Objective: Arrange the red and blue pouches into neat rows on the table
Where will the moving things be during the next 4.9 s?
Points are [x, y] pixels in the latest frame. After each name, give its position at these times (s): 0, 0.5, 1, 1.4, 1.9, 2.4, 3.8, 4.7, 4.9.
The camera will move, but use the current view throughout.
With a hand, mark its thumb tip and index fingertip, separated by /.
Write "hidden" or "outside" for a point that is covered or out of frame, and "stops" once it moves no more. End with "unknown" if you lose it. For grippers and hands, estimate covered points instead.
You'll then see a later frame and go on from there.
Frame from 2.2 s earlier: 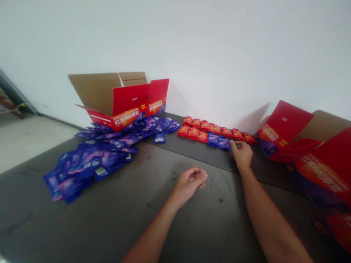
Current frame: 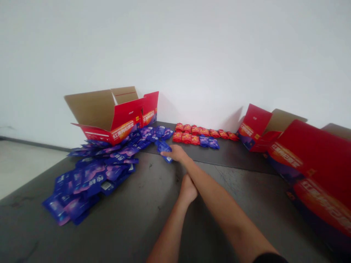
blue pouch: [164, 150] [223, 140] [215, 142] [213, 142] [213, 142] [228, 136] hidden [213, 142] [213, 142]
right hand: [162, 151]/[167, 153] [223, 141]/[221, 144] [217, 142]/[217, 143] [216, 142]/[217, 142] [217, 142]/[218, 143] [230, 137]/[228, 135] unknown

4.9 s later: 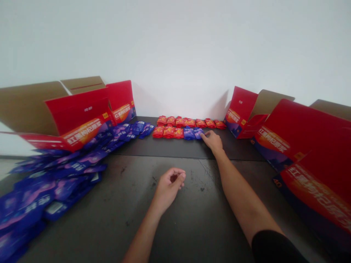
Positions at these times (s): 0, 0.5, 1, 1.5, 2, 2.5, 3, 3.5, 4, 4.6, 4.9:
blue pouch: hidden hidden hidden hidden hidden [32, 206] [32, 206] [30, 203] [140, 145] [214, 135] [211, 134]
right hand: [201, 134]/[206, 136] [202, 133]/[207, 136] [206, 134]/[208, 133] [205, 135]/[207, 133] [200, 117]/[206, 116] [84, 180]/[91, 172] [66, 206]/[60, 187] [69, 192]/[55, 189] [159, 143]/[156, 138] [220, 137]/[218, 133] [217, 139]/[213, 136]

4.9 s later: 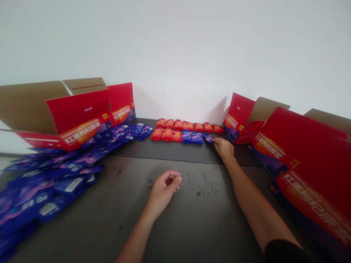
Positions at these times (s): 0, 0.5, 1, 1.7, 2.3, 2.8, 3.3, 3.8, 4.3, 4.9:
blue pouch: [92, 169] [92, 169] [92, 169] [92, 169] [95, 168] [112, 156] [221, 136] [221, 137] [215, 137] [209, 137]
left hand: [181, 176]/[181, 177] [181, 177]/[181, 177] [181, 177]/[181, 177] [182, 175]/[182, 175] [176, 169]/[175, 169] unknown
right hand: [215, 143]/[211, 140] [213, 143]/[209, 139] [214, 144]/[209, 140] [99, 185]/[95, 178] [94, 173]/[90, 169] [123, 156]/[121, 152] [227, 143]/[227, 141] [224, 139]/[226, 140] unknown

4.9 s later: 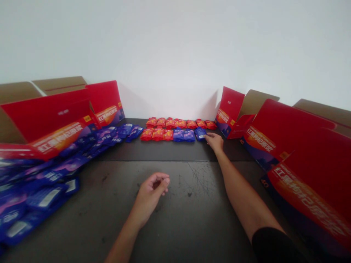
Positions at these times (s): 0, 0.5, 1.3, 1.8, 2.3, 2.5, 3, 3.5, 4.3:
blue pouch: [201, 134] [206, 132] [200, 134] [199, 134] [199, 135] [206, 135] [208, 134] [212, 134] [201, 134]
right hand: [204, 136]/[207, 135] [211, 131]/[211, 128] [201, 137]/[199, 132] [199, 139]/[197, 132] [199, 138]/[199, 132] [208, 133]/[209, 131] [206, 137]/[214, 134] [213, 133]/[217, 132] [203, 135]/[206, 135]

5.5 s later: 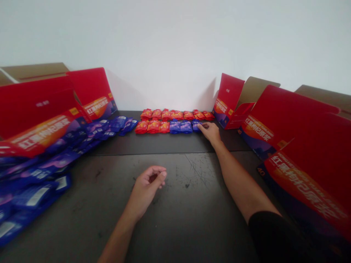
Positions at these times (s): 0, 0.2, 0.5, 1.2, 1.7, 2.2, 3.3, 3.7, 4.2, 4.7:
blue pouch: [32, 197] [32, 197] [32, 197] [32, 197] [29, 198] [21, 195] [223, 131] [214, 128] [212, 126] [209, 126]
right hand: [199, 125]/[202, 125] [199, 125]/[202, 125] [201, 124]/[203, 125] [105, 154]/[115, 150] [25, 216]/[39, 184] [38, 197]/[43, 193] [225, 134]/[227, 133] [215, 129]/[220, 128] [212, 127]/[218, 128] [209, 127]/[213, 128]

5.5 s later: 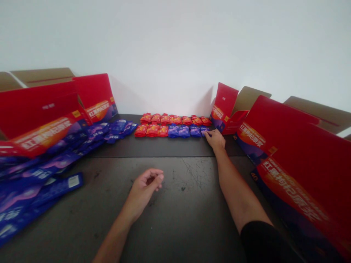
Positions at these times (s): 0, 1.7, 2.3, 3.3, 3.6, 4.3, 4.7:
blue pouch: [67, 183] [51, 192] [90, 177] [212, 131] [206, 130] stops
left hand: [164, 175]/[163, 175] [155, 165]/[155, 168] unknown
right hand: [205, 132]/[206, 132] [59, 202]/[57, 181] [104, 175]/[107, 173] [213, 130]/[213, 132] [208, 129]/[209, 129] stops

